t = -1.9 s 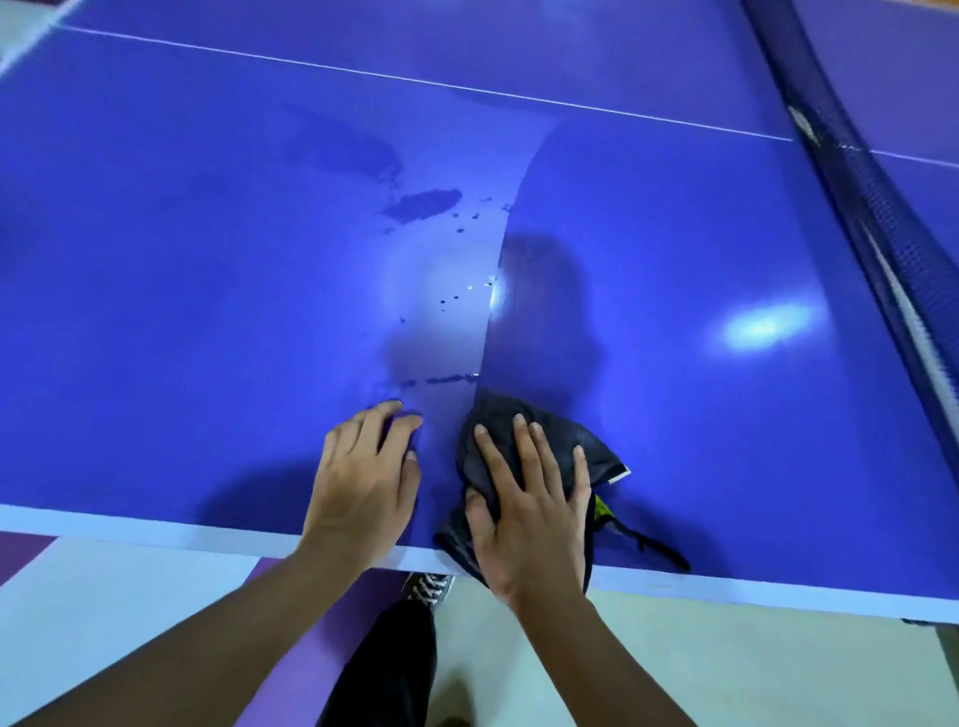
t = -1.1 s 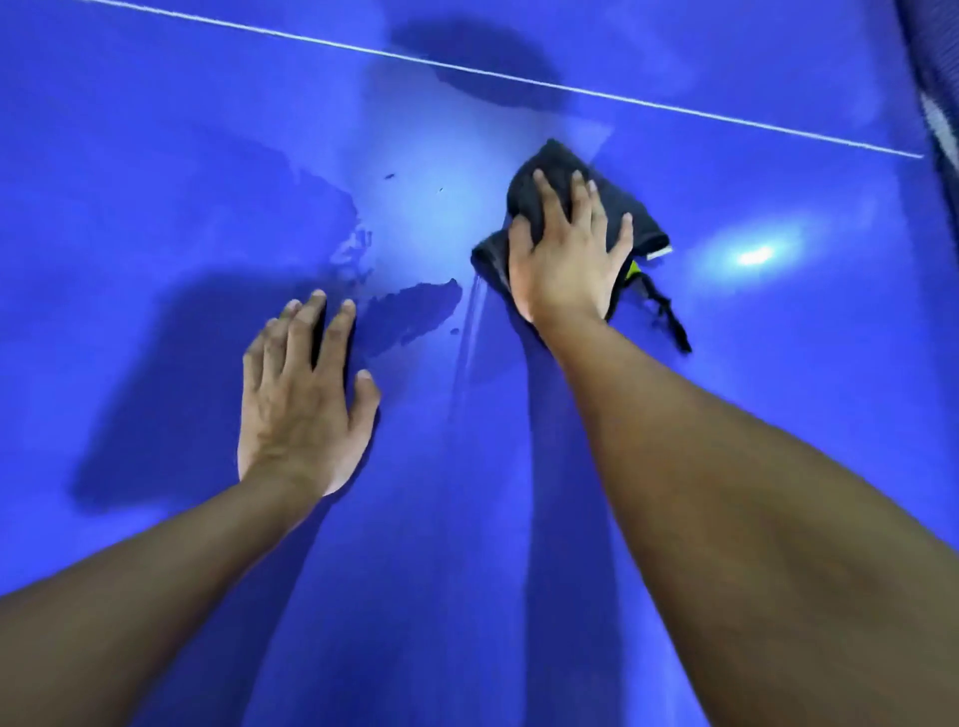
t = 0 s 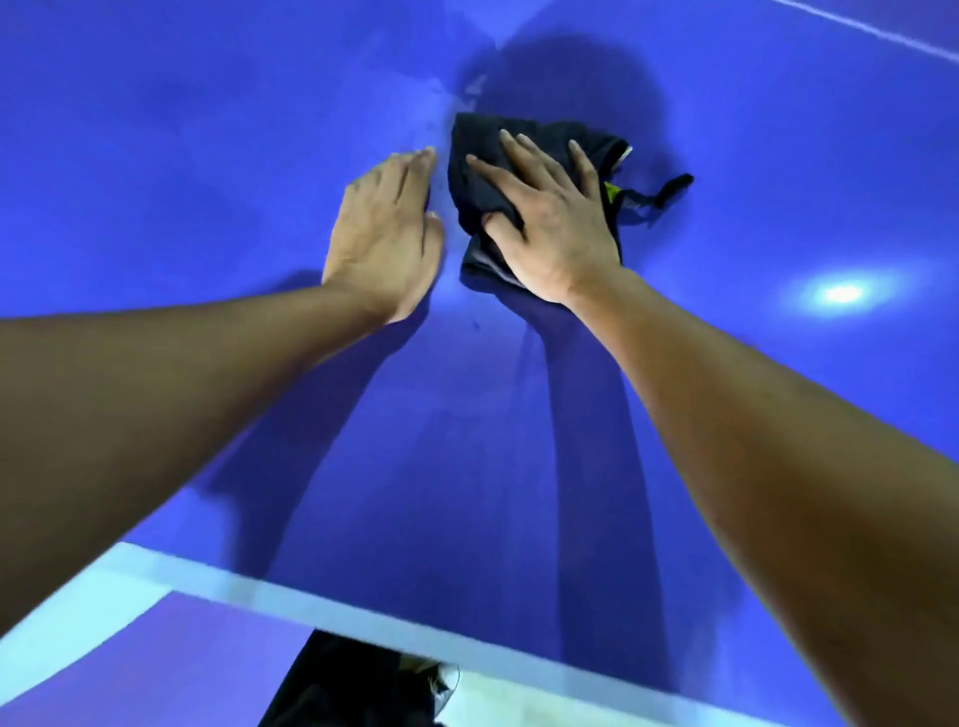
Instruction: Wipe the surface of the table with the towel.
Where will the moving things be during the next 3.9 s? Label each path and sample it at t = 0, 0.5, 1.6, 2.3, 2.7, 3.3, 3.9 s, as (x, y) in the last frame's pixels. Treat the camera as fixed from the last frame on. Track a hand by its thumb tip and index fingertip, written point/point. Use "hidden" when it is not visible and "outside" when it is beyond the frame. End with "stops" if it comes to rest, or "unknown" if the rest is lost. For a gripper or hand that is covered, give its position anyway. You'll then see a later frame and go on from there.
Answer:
dark gray towel: (535, 198) (469, 541) (888, 345) outside outside (664, 27) (925, 111)
left hand: (425, 219)/(419, 162) (342, 572)/(332, 491) (699, 321)/(708, 275) (809, 187)/(796, 147) (808, 190)/(796, 148) (656, 246)/(648, 202) (744, 298)/(730, 251)
right hand: (494, 213)/(477, 162) (419, 584)/(410, 502) (844, 336)/(864, 280) outside outside (628, 37)/outside (888, 107)/(911, 68)

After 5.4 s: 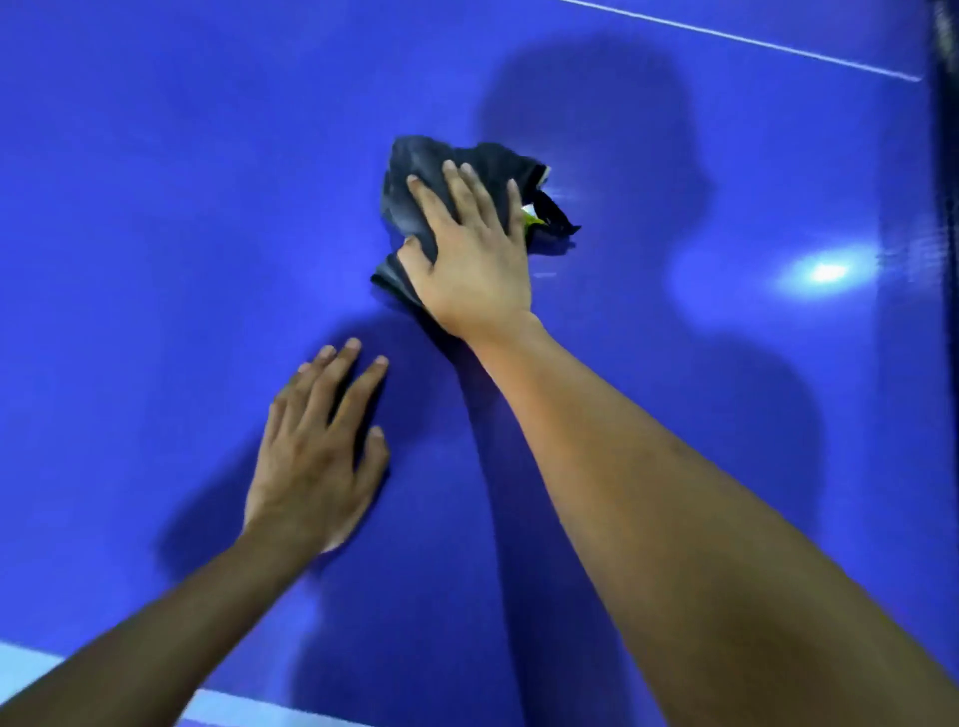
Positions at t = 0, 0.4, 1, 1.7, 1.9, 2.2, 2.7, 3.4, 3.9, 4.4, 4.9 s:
dark gray towel: (457, 219) (897, 347) (629, 316) (411, 350) (676, 415) (948, 562) (836, 553) (193, 492) (578, 583) (902, 717) (614, 689)
left hand: (372, 427)/(371, 362) (371, 429)/(368, 366) (355, 441)/(365, 386) (332, 617)/(344, 541) (396, 631)/(405, 551) (398, 631)/(402, 552) (393, 641)/(403, 562) outside/(129, 654) outside/(389, 725) outside/(401, 715) outside
right hand: (415, 240)/(422, 181) (863, 341)/(899, 299) (589, 312)/(636, 264) (362, 373)/(380, 306) (633, 420)/(663, 360) (903, 552)/(946, 501) (787, 543)/(834, 485) (134, 530)/(143, 455) (525, 600)/(554, 515) (848, 705)/(901, 654) (555, 699)/(611, 615)

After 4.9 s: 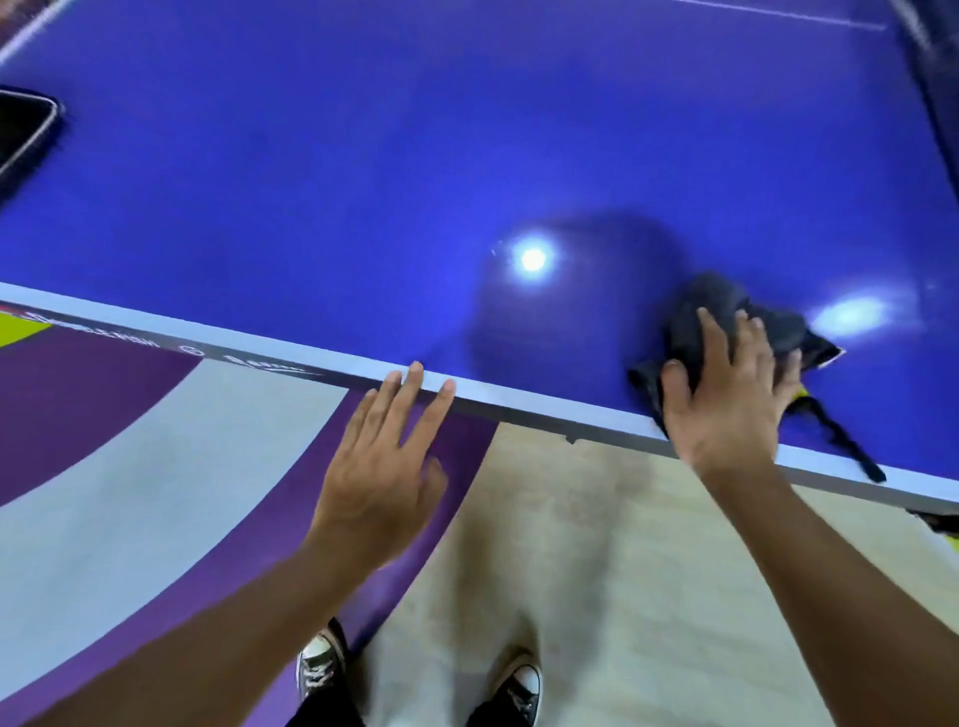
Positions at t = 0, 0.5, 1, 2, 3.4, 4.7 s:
dark gray towel: (725, 357) (342, 312) (344, 257) (445, 13) (346, 98) (249, 156)
left hand: (422, 460)/(439, 387) (200, 394)/(230, 350) (190, 292)/(210, 258) (320, 56)/(322, 40) (235, 95)/(260, 88) (138, 164)/(158, 152)
right hand: (681, 361)/(714, 318) (291, 328)/(312, 280) (300, 261)/(332, 219) (410, 4)/outside (313, 107)/(332, 78) (209, 162)/(237, 131)

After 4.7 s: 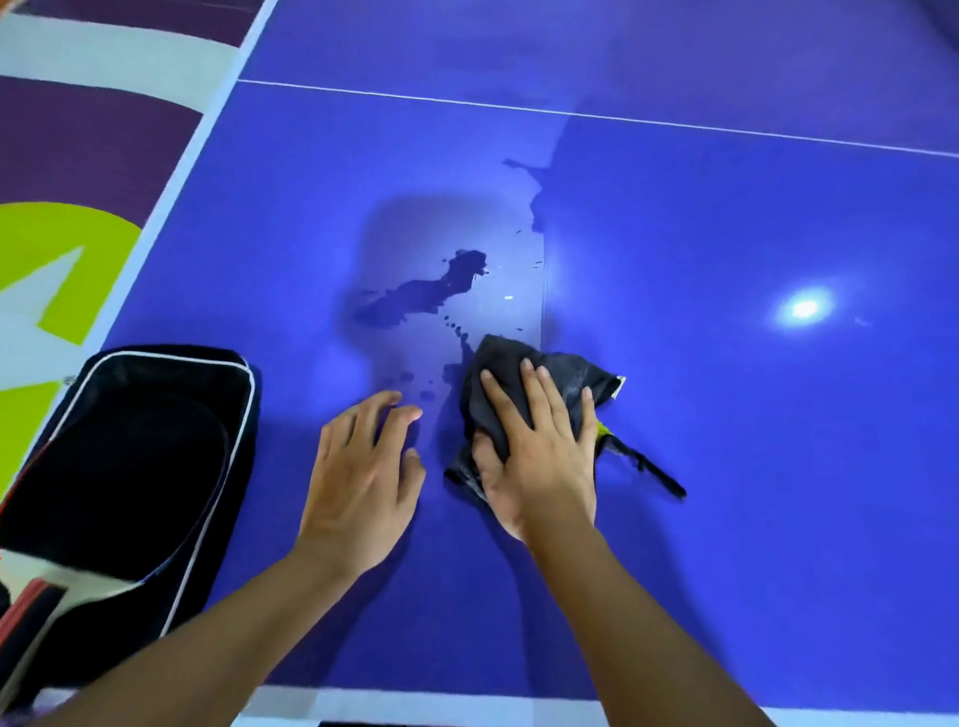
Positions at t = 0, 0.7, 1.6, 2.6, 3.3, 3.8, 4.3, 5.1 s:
dark gray towel: (529, 415) (545, 137) (428, 300) (348, 468) (159, 253) (418, 229) (203, 191) (271, 106)
left hand: (405, 452)/(408, 420) (360, 205)/(353, 176) (351, 264)/(350, 225) (149, 351)/(169, 315) (126, 382)/(127, 353) (179, 331)/(181, 307) (189, 296)/(188, 283) (246, 221)/(247, 190)
right hand: (485, 431)/(494, 375) (515, 135)/(525, 109) (390, 320)/(397, 275) (293, 490)/(318, 425) (135, 281)/(117, 250) (389, 230)/(420, 200) (184, 215)/(174, 180) (237, 114)/(241, 90)

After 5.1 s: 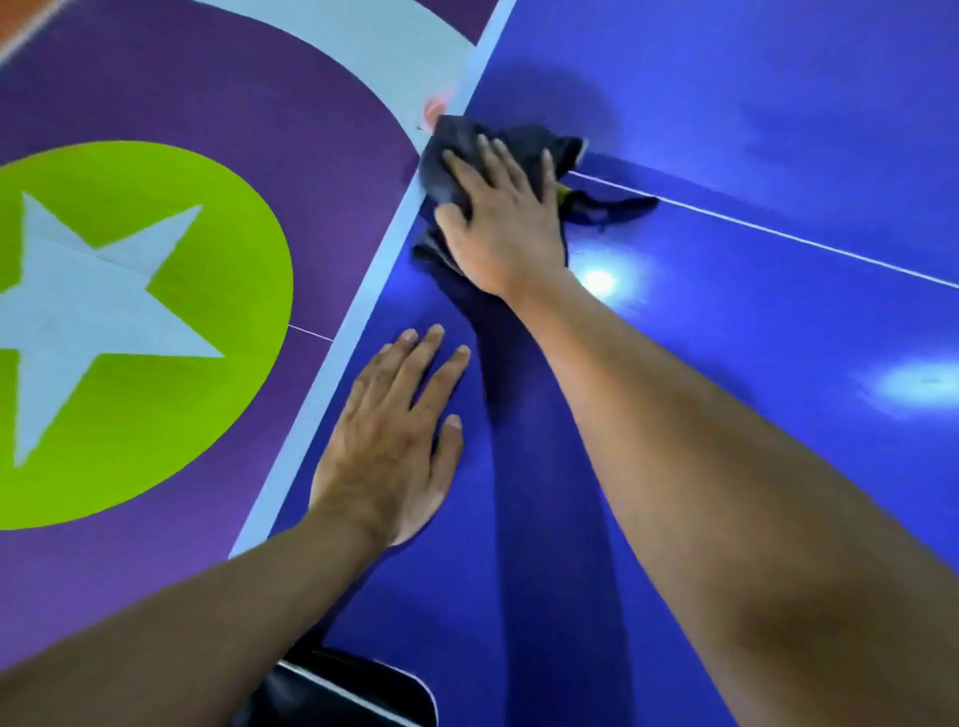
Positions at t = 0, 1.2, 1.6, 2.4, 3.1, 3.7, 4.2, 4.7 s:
dark gray towel: (494, 192) (394, 475) (858, 644) outside outside outside outside outside
left hand: (448, 415)/(453, 349) (278, 504)/(292, 445) (591, 615)/(602, 567) (791, 551)/(765, 466) (785, 547)/(766, 465) outside/(745, 693) outside outside
right hand: (449, 204)/(456, 157) (345, 529)/(346, 446) (791, 666)/(817, 567) outside outside outside outside outside

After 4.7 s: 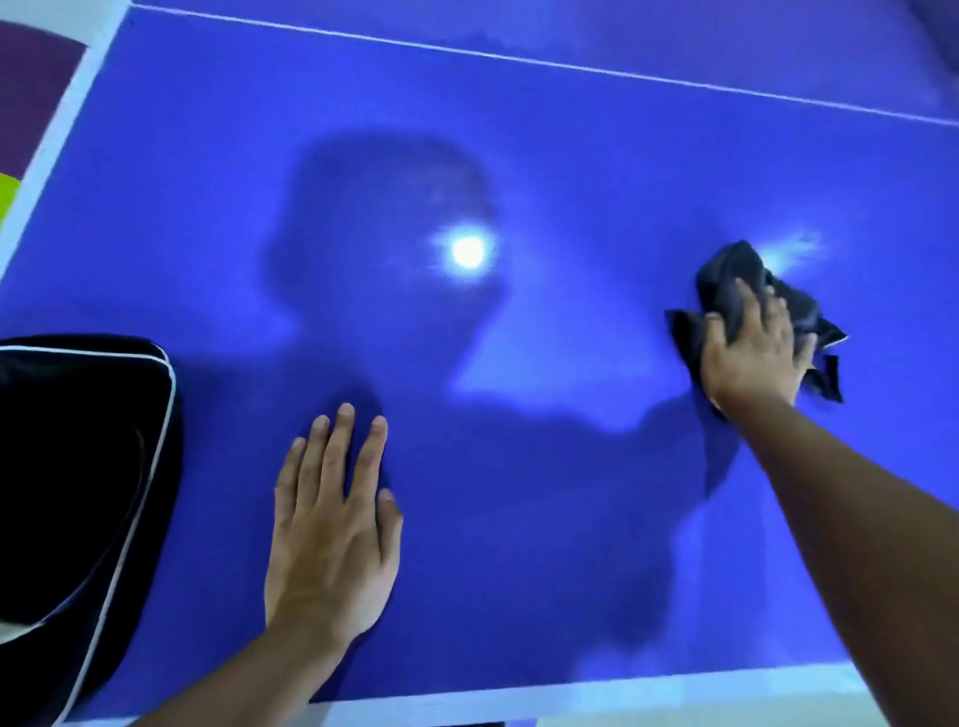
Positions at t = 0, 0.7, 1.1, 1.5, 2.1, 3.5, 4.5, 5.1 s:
dark gray towel: (754, 322) (609, 376) (663, 421) (552, 462) (396, 637) (297, 488) (374, 320) (379, 309)
left hand: (380, 493)/(366, 427) (365, 489)/(366, 431) (304, 668)/(294, 594) (304, 667)/(292, 589) (289, 684)/(291, 589) outside (147, 167)/(183, 140) (184, 62)/(224, 41)
right hand: (713, 319)/(743, 286) (574, 395)/(582, 341) (618, 422)/(650, 370) (529, 499)/(524, 436) (330, 709)/(337, 608) (240, 506)/(286, 434) (336, 296)/(407, 287) (352, 282)/(418, 290)

